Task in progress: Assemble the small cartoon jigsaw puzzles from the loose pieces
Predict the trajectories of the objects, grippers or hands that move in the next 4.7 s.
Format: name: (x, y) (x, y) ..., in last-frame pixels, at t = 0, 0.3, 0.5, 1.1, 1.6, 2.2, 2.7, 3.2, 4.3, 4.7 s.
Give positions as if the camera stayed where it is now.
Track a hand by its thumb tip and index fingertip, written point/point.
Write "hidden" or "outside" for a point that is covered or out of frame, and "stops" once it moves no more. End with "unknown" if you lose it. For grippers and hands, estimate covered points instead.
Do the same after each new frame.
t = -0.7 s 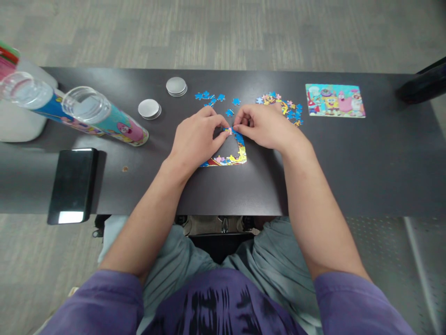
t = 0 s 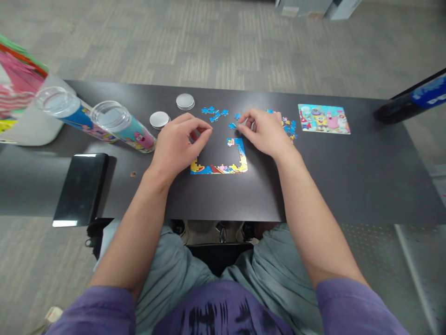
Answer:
blue puzzle corner piece: (225, 113) (225, 113) (225, 113) (225, 113) (225, 113) (226, 114) (227, 118) (197, 137) (195, 144) (194, 144)
left hand: (206, 130)/(210, 133) (198, 135)/(202, 133) (192, 134)/(198, 132) (194, 142)/(196, 141) (197, 146)/(198, 141) (196, 144)/(199, 141) (192, 138)/(198, 139) (193, 151)/(197, 139) (192, 151)/(194, 143) (192, 151)/(194, 144)
right hand: (240, 127)/(238, 127) (243, 122)/(239, 122) (236, 124)/(234, 124) (250, 107)/(247, 104) (240, 112)/(235, 109) (230, 120)/(225, 113) (231, 121)/(228, 119) (203, 135)/(201, 136) (203, 137)/(201, 137) (201, 142)/(200, 142)

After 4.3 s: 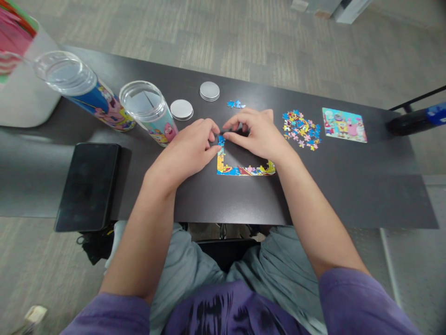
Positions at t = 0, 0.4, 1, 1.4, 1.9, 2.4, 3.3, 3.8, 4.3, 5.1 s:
blue puzzle piece: (231, 103) (231, 103) (231, 103) (230, 104) (230, 121) (234, 134) stops
blue puzzle piece: (239, 114) (239, 114) (239, 114) (239, 114) hidden hidden (243, 123) (243, 126) (229, 140) (228, 139)
right hand: (226, 134)/(224, 132) (223, 139)/(222, 139) (238, 122)/(233, 109) (229, 124)/(228, 106) (230, 127)/(228, 119) (240, 123)/(237, 119) (243, 122)/(249, 124) (246, 131)/(244, 126) (229, 145)/(232, 139) (228, 143)/(231, 140)

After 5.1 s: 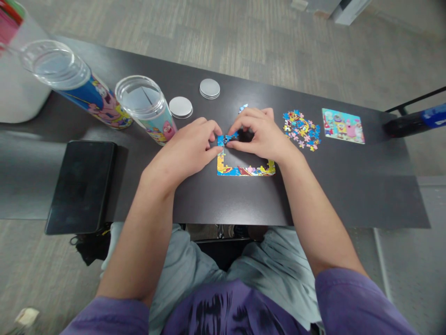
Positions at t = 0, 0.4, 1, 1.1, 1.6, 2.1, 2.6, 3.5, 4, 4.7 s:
blue puzzle piece: (234, 134) (234, 134) (234, 134) (233, 134) (226, 121) (222, 119) stops
blue puzzle piece: (228, 139) (246, 124) (245, 121) (245, 121) (245, 121) (245, 121) hidden hidden hidden (244, 121)
blue puzzle piece: (241, 110) (241, 110) (241, 110) (241, 110) (244, 110) (244, 113) (225, 142) stops
left hand: (217, 149)/(218, 141) (217, 149)/(219, 140) (221, 145)/(228, 137) (224, 146)/(230, 137) (224, 145)/(221, 125) (217, 147)/(220, 129) (217, 147)/(219, 138) stops
right hand: (228, 142)/(231, 139) (247, 126)/(255, 127) (251, 113)/(245, 109) (253, 113)/(247, 104) (256, 113)/(245, 108) (242, 118)/(245, 116) (226, 137)/(228, 137) (225, 144)/(227, 140) (228, 138)/(230, 139) (245, 122)/(247, 119)

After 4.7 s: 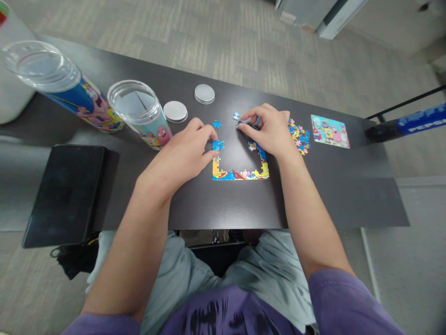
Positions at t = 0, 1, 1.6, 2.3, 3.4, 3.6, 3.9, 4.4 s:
blue puzzle piece: (217, 124) (217, 124) (217, 124) (217, 126) (225, 145) stops
blue puzzle piece: (238, 126) (228, 131) (232, 137) hidden hidden hidden hidden (235, 143)
right hand: (239, 127)/(242, 124) (228, 131)/(231, 130) (234, 132)/(233, 129) (222, 132)/(217, 129) (224, 146)/(227, 143) (223, 147)/(228, 143) (224, 146)/(227, 143) (236, 143)/(240, 138)

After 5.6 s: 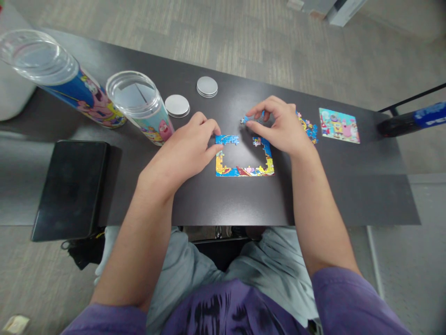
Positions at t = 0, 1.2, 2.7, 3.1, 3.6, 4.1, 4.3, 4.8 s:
blue puzzle piece with white marks: (244, 121) (244, 125) (240, 139) (241, 141) (240, 141) (241, 141) (241, 140) (247, 141)
blue puzzle piece: hidden (257, 125) hidden (243, 124) stops
left hand: (216, 147)/(218, 138) (217, 147)/(217, 139) (217, 149)/(218, 139) (223, 148)/(227, 136) (227, 152)/(232, 142) (225, 152)/(231, 141) (225, 152)/(231, 140) (226, 152)/(234, 137)
right hand: (247, 125)/(245, 121) (271, 115)/(270, 111) (240, 141)/(240, 135) (242, 127)/(245, 121) (238, 143)/(241, 140) (239, 142)/(243, 139) (239, 142)/(244, 139) (244, 130)/(243, 122)

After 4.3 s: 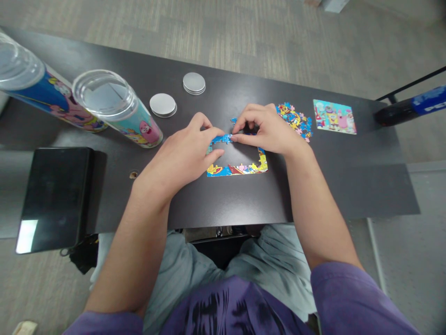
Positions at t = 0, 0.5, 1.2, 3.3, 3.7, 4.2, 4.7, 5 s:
blue puzzle piece: (233, 121) (234, 121) (237, 125) (244, 137) stops
blue puzzle piece: hidden hidden hidden hidden (256, 112) (249, 121) (246, 132) (245, 130)
right hand: (230, 140)/(236, 136) (235, 127)/(234, 119) (235, 134)/(238, 125) unknown

